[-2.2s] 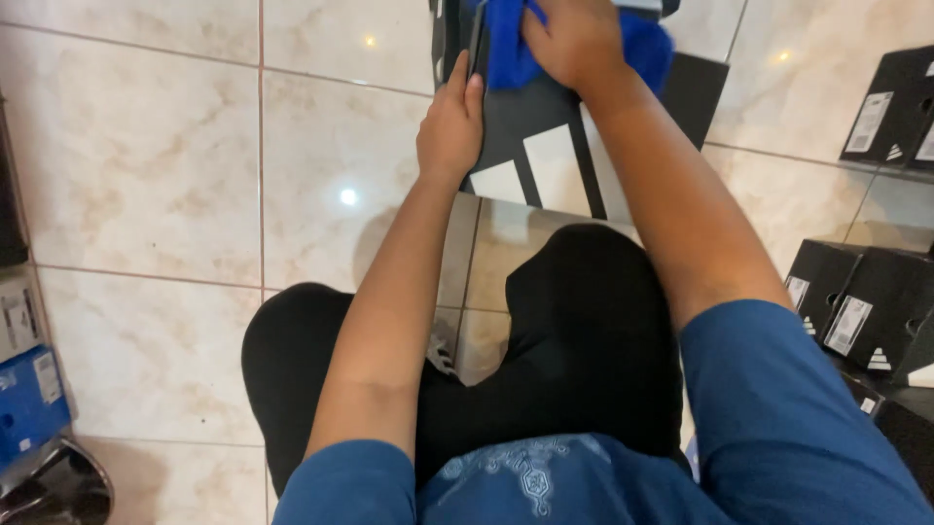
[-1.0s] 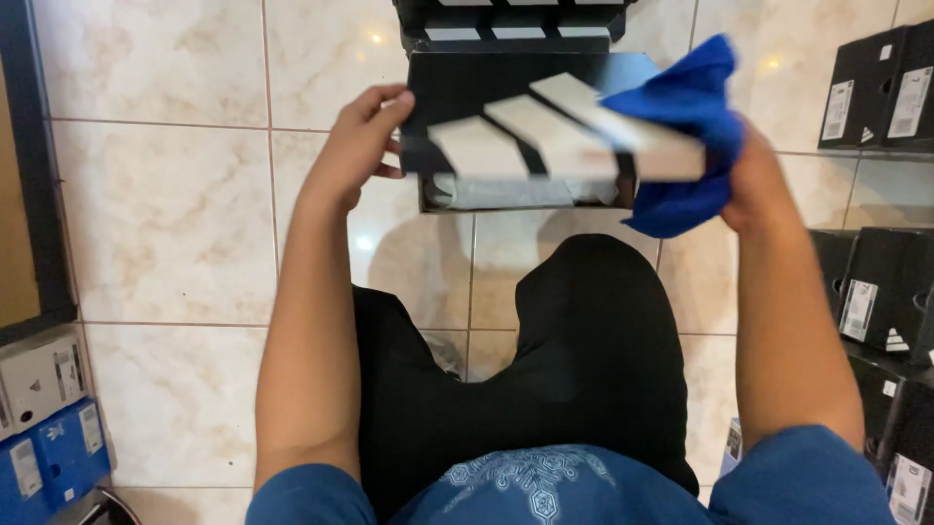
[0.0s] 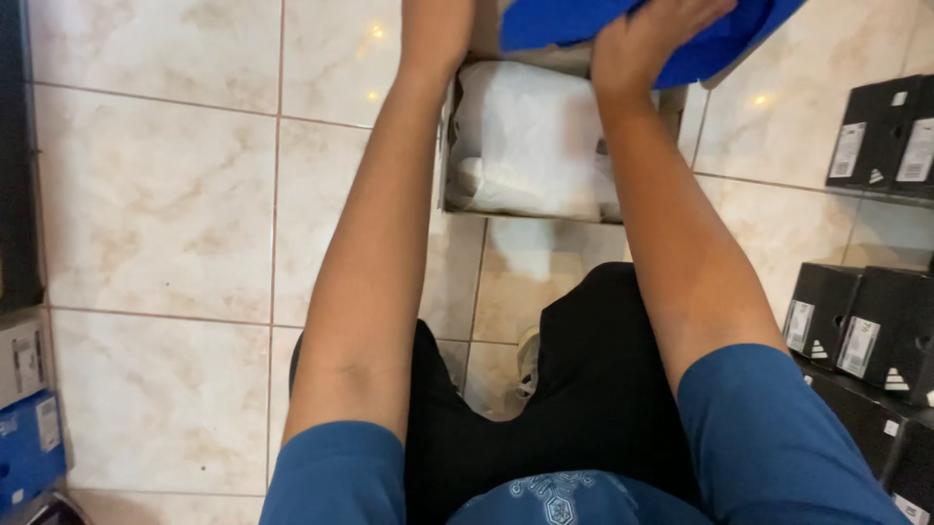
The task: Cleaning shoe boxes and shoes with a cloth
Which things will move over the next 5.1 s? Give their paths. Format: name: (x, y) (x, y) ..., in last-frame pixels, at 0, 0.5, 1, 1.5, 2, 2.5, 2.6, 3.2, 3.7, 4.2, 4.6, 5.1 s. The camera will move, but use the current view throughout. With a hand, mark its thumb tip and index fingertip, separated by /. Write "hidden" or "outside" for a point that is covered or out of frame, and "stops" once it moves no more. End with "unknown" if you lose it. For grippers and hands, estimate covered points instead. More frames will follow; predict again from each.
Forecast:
blue cleaning cloth: (657, 29) (667, 39) (679, 50) (897, 326) (699, 225) (764, 311) (857, 334) outside outside outside outside (776, 126)
black Adidas shoe box: (562, 131) (584, 129) (574, 130) (615, 127) (575, 142) (590, 216) (629, 233) outside outside outside outside outside
left hand: outside (372, 47)/(377, 19) outside (464, 45)/(494, 121) (545, 145)/(485, 122) (595, 208)/(519, 152) (685, 222)/(573, 158) outside outside outside (865, 301)/(824, 288) (428, 314)/(423, 308)

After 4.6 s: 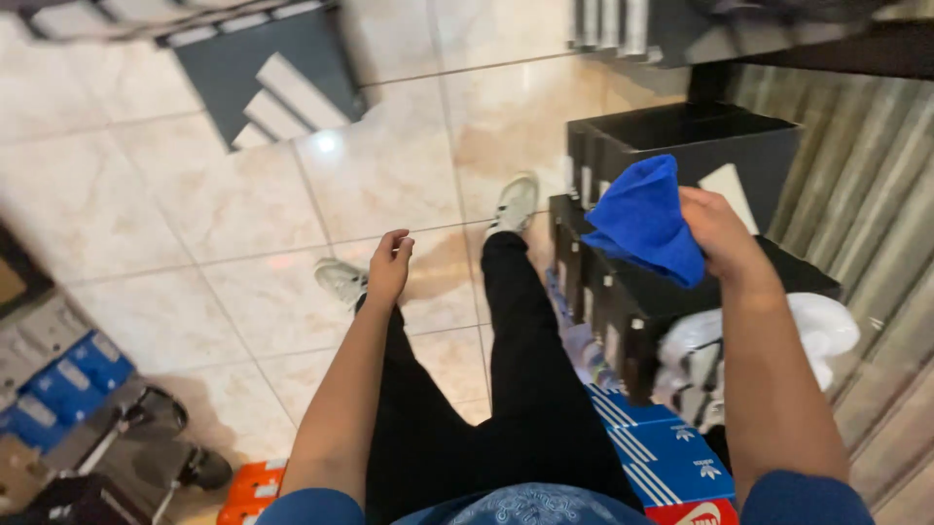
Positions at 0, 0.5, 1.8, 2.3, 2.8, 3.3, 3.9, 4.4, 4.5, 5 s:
blue cleaning cloth: (647, 219) (289, 178) (228, 111) (232, 104) (261, 93) (276, 104) (277, 103) (309, 131) (323, 118) (379, 170)
black Adidas shoe box: (273, 80) (273, 80) (273, 80) (273, 80) (273, 80) (273, 80) (273, 80) (273, 135) (273, 137) (283, 131)
left hand: (408, 244)/(407, 234) (241, 285)/(246, 279) (195, 149)/(191, 138) (181, 161)/(178, 150) (177, 158)/(172, 147) (182, 155)/(185, 142) (176, 154)/(182, 141) (181, 155)/(182, 141) stops
right hand: (667, 204)/(652, 203) (299, 157)/(302, 167) (225, 123)/(192, 83) (199, 88)/(233, 83) (246, 75)/(267, 83) (279, 141)/(246, 109) (267, 123)/(246, 83) (297, 149)/(305, 104) (312, 111)/(332, 78) (374, 165)/(381, 161)

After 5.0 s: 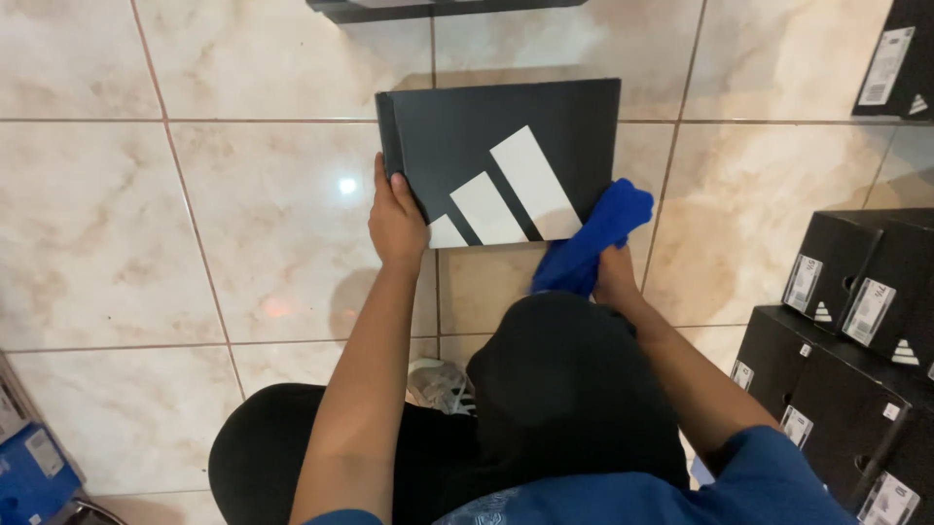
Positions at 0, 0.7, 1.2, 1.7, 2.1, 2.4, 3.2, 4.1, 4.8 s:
blue cleaning cloth: (595, 236) (529, 205) (465, 259) (458, 212) (413, 171) (414, 157) (412, 211) (532, 96) (580, 119)
black Adidas shoe box: (501, 163) (488, 140) (494, 154) (477, 162) stops
left hand: (396, 175)/(378, 154) (391, 167)/(374, 150) (395, 171)/(383, 153) (480, 199)/(465, 135) (403, 148)/(414, 104) (373, 144)/(353, 115) (380, 182)/(371, 153) (392, 151)/(368, 119) (390, 158)/(361, 123)
right hand: (596, 229)/(596, 224) (530, 198)/(485, 194) (470, 308)/(454, 287) (515, 178)/(511, 154) (531, 149)/(538, 98) (534, 150)/(544, 98) (546, 155)/(558, 106) (533, 81)/(548, 78) (589, 134)/(621, 98)

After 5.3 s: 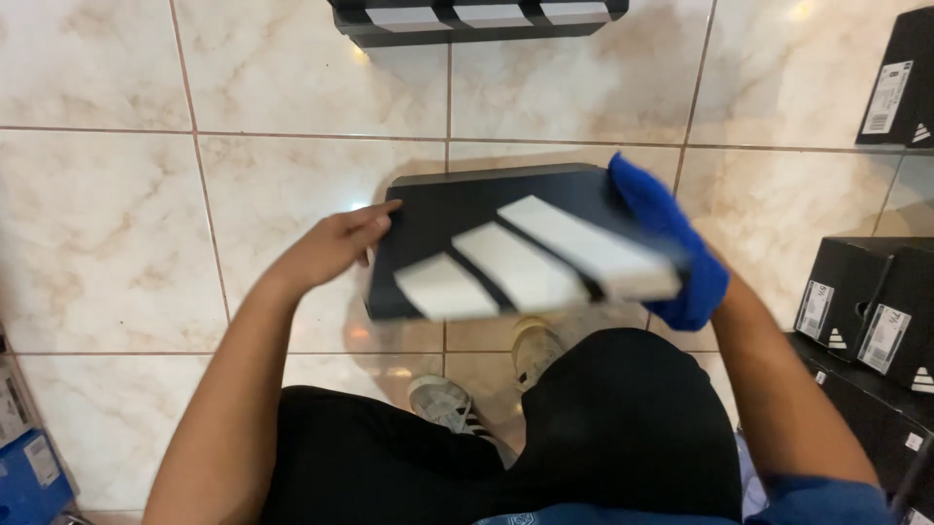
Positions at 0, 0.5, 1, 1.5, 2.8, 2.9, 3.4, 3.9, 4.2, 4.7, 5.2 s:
blue cleaning cloth: (674, 245) (512, 100) (565, 79) (556, 86) (694, 320) (709, 282) (655, 281) outside outside outside outside
black Adidas shoe box: (522, 245) (428, 238) (435, 233) (477, 230) (499, 260) (497, 252) (557, 300) outside outside outside outside
left hand: (386, 221)/(396, 207) (268, 119)/(322, 95) (270, 118)/(317, 91) (300, 125)/(343, 105) (365, 221)/(368, 211) (395, 236)/(358, 212) (469, 293)/(437, 271) outside outside outside outside
right hand: (608, 279)/(625, 170) (455, 134)/(471, 117) (542, 92)/(580, 71) (502, 127)/(538, 86) (692, 307)/(670, 312) (689, 265)/(689, 272) (629, 291)/(632, 260) outside outside outside outside

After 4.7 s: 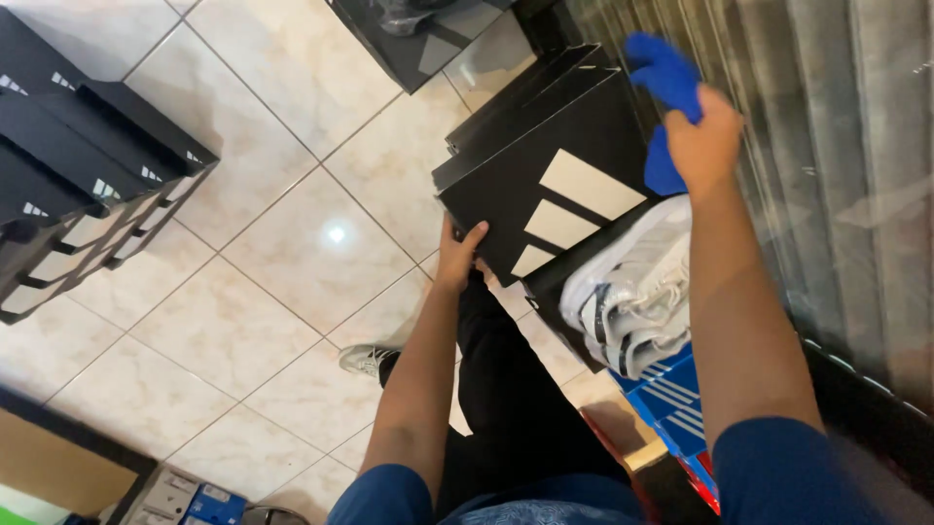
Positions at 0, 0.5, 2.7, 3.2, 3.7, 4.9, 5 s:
blue cleaning cloth: (667, 109) (669, 101) outside (74, 452) outside outside outside
black Adidas shoe box: (552, 182) (580, 135) (458, 187) stops
left hand: (482, 228)/(465, 207) (521, 182)/(500, 163) unknown
right hand: (684, 117)/(679, 94) (669, 97)/(684, 67) outside (123, 469)/(104, 419) outside outside outside

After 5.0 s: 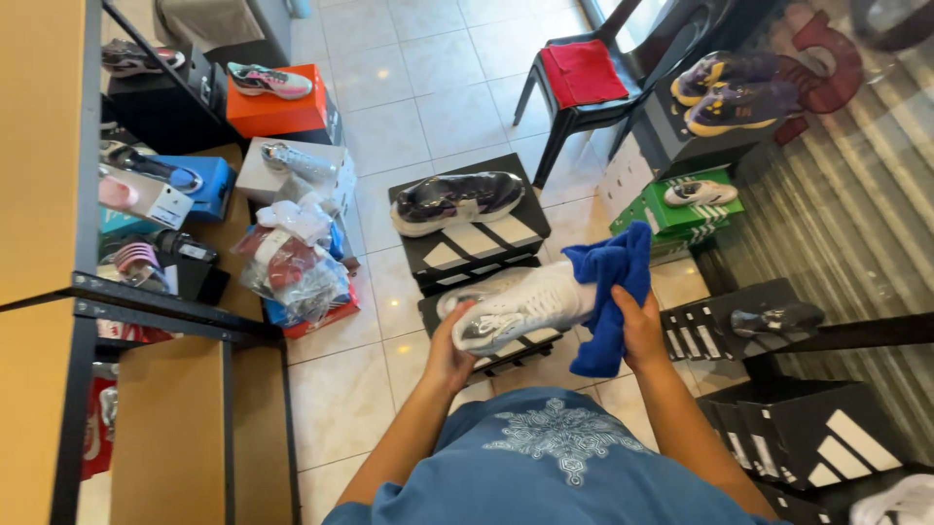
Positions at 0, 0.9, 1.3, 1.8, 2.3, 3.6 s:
blue cleaning cloth: (610, 296) (608, 258) (592, 264) (613, 234) (613, 237) (765, 211)
white plastic-wrapped sneaker: (525, 309) (605, 264) (595, 243) (603, 245) (617, 241) (599, 174)
left hand: (457, 304)/(470, 300) (580, 304)/(558, 280) (579, 283)/(562, 258) (594, 276)/(567, 242) (618, 291)/(573, 262) (537, 227)/(563, 210)
right hand: (616, 291)/(622, 274) (661, 264)/(625, 241) (610, 309)/(590, 269) (615, 263)/(593, 257) (625, 249)/(605, 256) (827, 227)/(840, 206)

